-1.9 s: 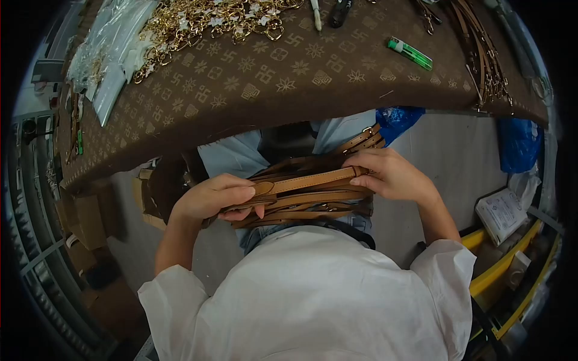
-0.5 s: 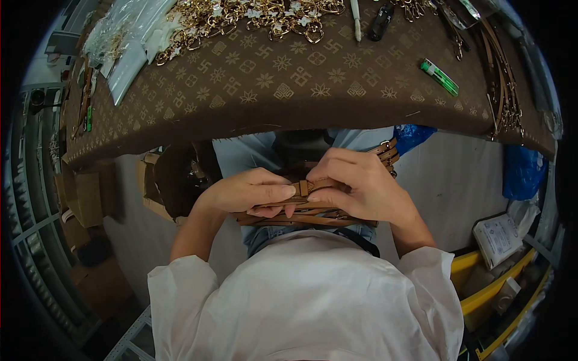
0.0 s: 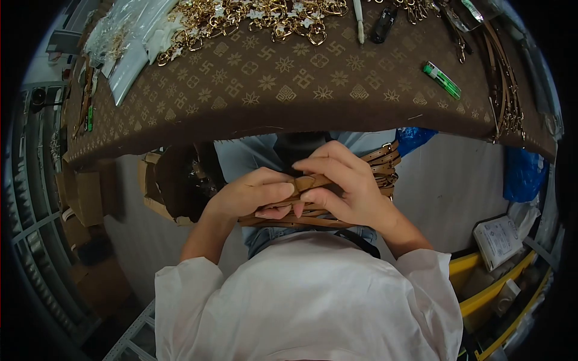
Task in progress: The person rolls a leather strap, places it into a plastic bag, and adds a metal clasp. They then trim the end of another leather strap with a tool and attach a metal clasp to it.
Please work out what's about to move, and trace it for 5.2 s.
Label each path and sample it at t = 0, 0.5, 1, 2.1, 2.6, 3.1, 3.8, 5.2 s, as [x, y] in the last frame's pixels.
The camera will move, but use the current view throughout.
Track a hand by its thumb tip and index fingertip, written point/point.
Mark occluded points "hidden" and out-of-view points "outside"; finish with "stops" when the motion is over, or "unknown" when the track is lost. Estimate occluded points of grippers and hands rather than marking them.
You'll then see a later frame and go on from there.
long brown leather strap: [305, 184] [276, 162] [334, 74] [294, 125] [262, 149] [264, 153] [295, 134] [193, 108]
clear plastic zip bag: hidden hidden hidden [146, 90] [223, 71] [241, 73] [256, 107] [202, 103]
left hand: [297, 194]/[296, 218] [222, 151]/[279, 172] [146, 72]/[156, 68] [163, 110]/[164, 107] [255, 105]/[250, 101] [215, 80]/[215, 77] [301, 158]/[303, 148] [233, 127]/[255, 102]
right hand: [305, 199]/[300, 178] [279, 173]/[296, 125] [309, 118]/[353, 40] [301, 157]/[313, 73] [294, 166]/[270, 119] [278, 187]/[276, 110] [291, 173]/[332, 99] [321, 78]/[318, 70]

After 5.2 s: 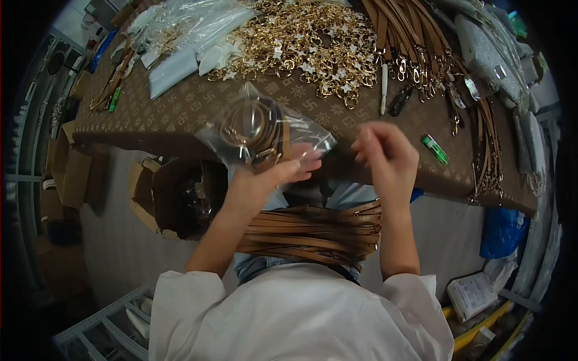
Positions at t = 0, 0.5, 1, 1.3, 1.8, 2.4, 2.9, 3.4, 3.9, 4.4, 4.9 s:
long brown leather strap: [254, 132] [265, 103] [258, 96] [252, 95] [250, 94] [259, 97] [294, 162] [316, 177] [303, 210] [308, 201] [289, 212]
clear plastic zip bag: [263, 131] [272, 112] [265, 105] [256, 101] [259, 102] [268, 106] [297, 150] [310, 166] [309, 201] [309, 198] [289, 215]
gold chain with metal clasp: hidden hidden [336, 108] [291, 114] [289, 117] [297, 124] [306, 143] [315, 166] [310, 185] [308, 197] [291, 211]
left hand: [290, 158]/[302, 143] [278, 173]/[277, 166] [279, 119]/[276, 117] [274, 112]/[274, 113] [286, 148]/[282, 123] [282, 144]/[287, 129] [246, 110]/[277, 114] [266, 135]/[278, 106] [303, 188]/[308, 179] [271, 204]/[271, 198] [271, 226]/[268, 221]
right hand: [359, 139]/[357, 132] [377, 64]/[381, 62] [379, 64]/[366, 61] [301, 114]/[297, 104] [306, 143]/[300, 130] [334, 130]/[332, 116] [354, 143]/[361, 122] [365, 152]/[371, 148] [328, 178]/[327, 177] [346, 190]/[350, 189] [305, 221]/[310, 211]

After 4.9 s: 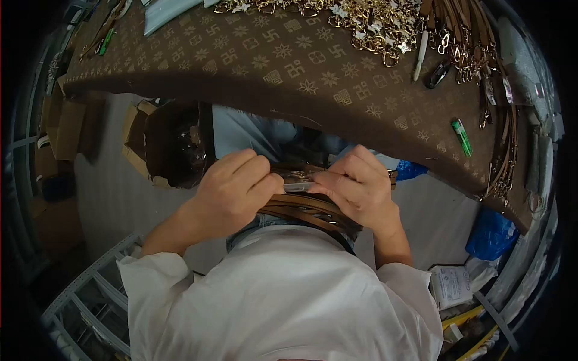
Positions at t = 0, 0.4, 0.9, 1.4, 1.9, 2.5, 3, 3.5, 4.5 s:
long brown leather strap: [297, 176] [189, 141] hidden hidden hidden hidden hidden hidden hidden
clear plastic zip bag: [297, 179] [184, 142] hidden hidden hidden hidden hidden hidden hidden
gold chain with metal clasp: [299, 175] [187, 138] hidden hidden hidden hidden hidden hidden hidden
long brown leather strap: hidden hidden [359, 205] [350, 210] [325, 206] [302, 122] [310, 127] [317, 138] [318, 147]
black thread snips: [438, 74] [438, 74] [438, 74] [438, 74] [438, 74] [438, 74] [442, 73] [388, 161] [341, 179]
left hand: [273, 190]/[271, 185] [150, 163]/[148, 152] [331, 218]/[340, 204] [260, 191]/[259, 191] [269, 197]/[268, 201] [314, 130]/[328, 120] [302, 147]/[323, 162] [312, 169]/[335, 173] [313, 178]/[318, 201]
right hand: [314, 188]/[322, 178] [333, 200]/[339, 192] [372, 217]/[380, 212] [485, 242]/[485, 242] [382, 248]/[374, 220] [314, 188]/[324, 175] [435, 68]/[449, 79] [377, 163]/[384, 127] [341, 190]/[347, 160]

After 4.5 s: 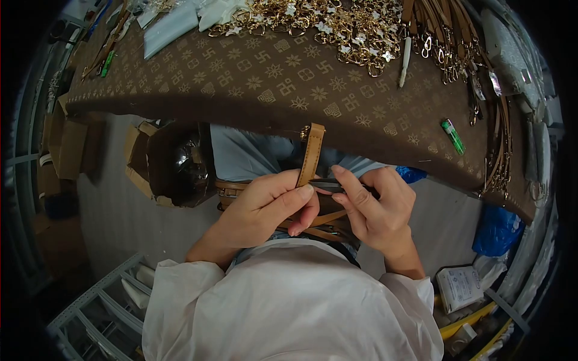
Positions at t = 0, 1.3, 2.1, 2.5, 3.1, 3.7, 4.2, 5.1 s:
long brown leather strap: [310, 158] [409, 180] [425, 165] [301, 153] [304, 137] [234, 148] [312, 200] [352, 166]
black thread snips: [336, 188] [434, 101] stops
short brown leather strap: hidden hidden [400, 22] [314, 145] [320, 122] [202, 120] [300, 190] hidden
left hand: [307, 186]/[313, 208] [408, 9]/[398, 4] [347, 44]/[364, 49] [287, 149]/[308, 147] [269, 163]/[287, 158] [103, 124]/[139, 63] [315, 218]/[305, 199] [342, 186]/[365, 118]
right hand: [335, 197]/[337, 168] [420, 214]/[411, 213] [445, 179]/[439, 174] [334, 140]/[337, 131] [333, 121]/[339, 106] [275, 201]/[277, 190] [341, 193]/[343, 176] [352, 246]/[348, 243]

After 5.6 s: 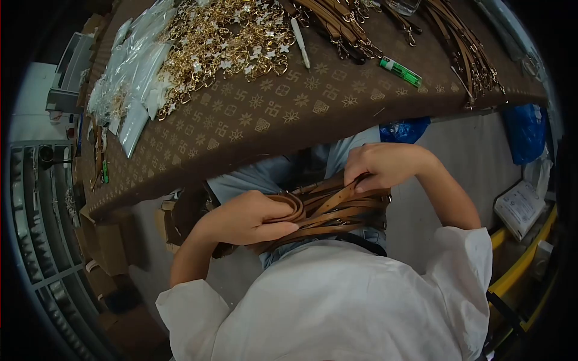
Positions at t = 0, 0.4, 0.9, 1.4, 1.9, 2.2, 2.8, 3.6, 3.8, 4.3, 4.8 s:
long brown leather strap: [294, 208] [260, 187] [265, 193] [246, 191] [200, 178] [210, 171] [295, 200] [250, 164] [240, 147] [271, 90] [273, 96]
clear plastic zip bag: hidden hidden hidden hidden hidden hidden hidden hidden hidden [132, 127] [135, 140]
left hand: [289, 222]/[277, 216] [234, 167]/[257, 204] [238, 170]/[269, 213] [204, 172]/[235, 209] [165, 172]/[175, 184] [165, 183]/[193, 153] [320, 233]/[302, 204] [205, 163]/[250, 156] [199, 154]/[243, 134] [135, 137]/[134, 138] [143, 149]/[137, 148]
right hand: [356, 187]/[353, 181] [333, 156]/[331, 152] [350, 139]/[344, 150] [319, 168]/[315, 161] [324, 169]/[323, 155] [287, 226]/[302, 223] [329, 199]/[333, 188] [250, 207]/[267, 129] [243, 195]/[254, 108] [272, 119]/[280, 59] [276, 123]/[279, 63]

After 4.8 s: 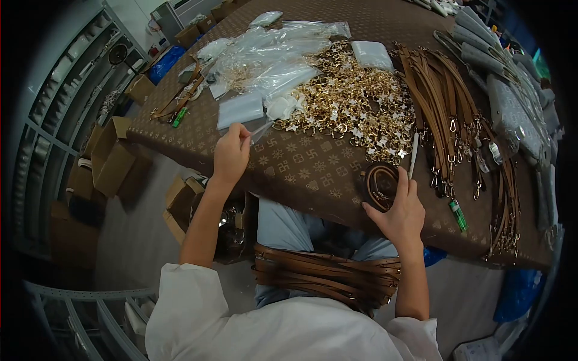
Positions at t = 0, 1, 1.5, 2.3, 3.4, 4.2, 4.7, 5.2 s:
long brown leather strap: [383, 187] [345, 229] [343, 234] [343, 236] [379, 227] [360, 230] [356, 216] [344, 222]
clear plastic zip bag: [248, 126] [338, 155] [359, 163] [363, 165] [362, 177] [337, 183] [337, 185] [337, 197]
left hand: [249, 138]/[245, 133] [334, 173]/[339, 167] [353, 191]/[351, 185] [359, 196]/[357, 195] [357, 195]/[357, 191] [363, 211]/[370, 206] [363, 223]/[372, 214] [339, 209]/[344, 196]
right hand: [370, 205]/[402, 169] [347, 252]/[358, 207] [344, 257]/[357, 212] [344, 257]/[356, 217] [358, 252]/[397, 211] [345, 246]/[382, 201] [346, 238]/[382, 194] [332, 245]/[373, 198]

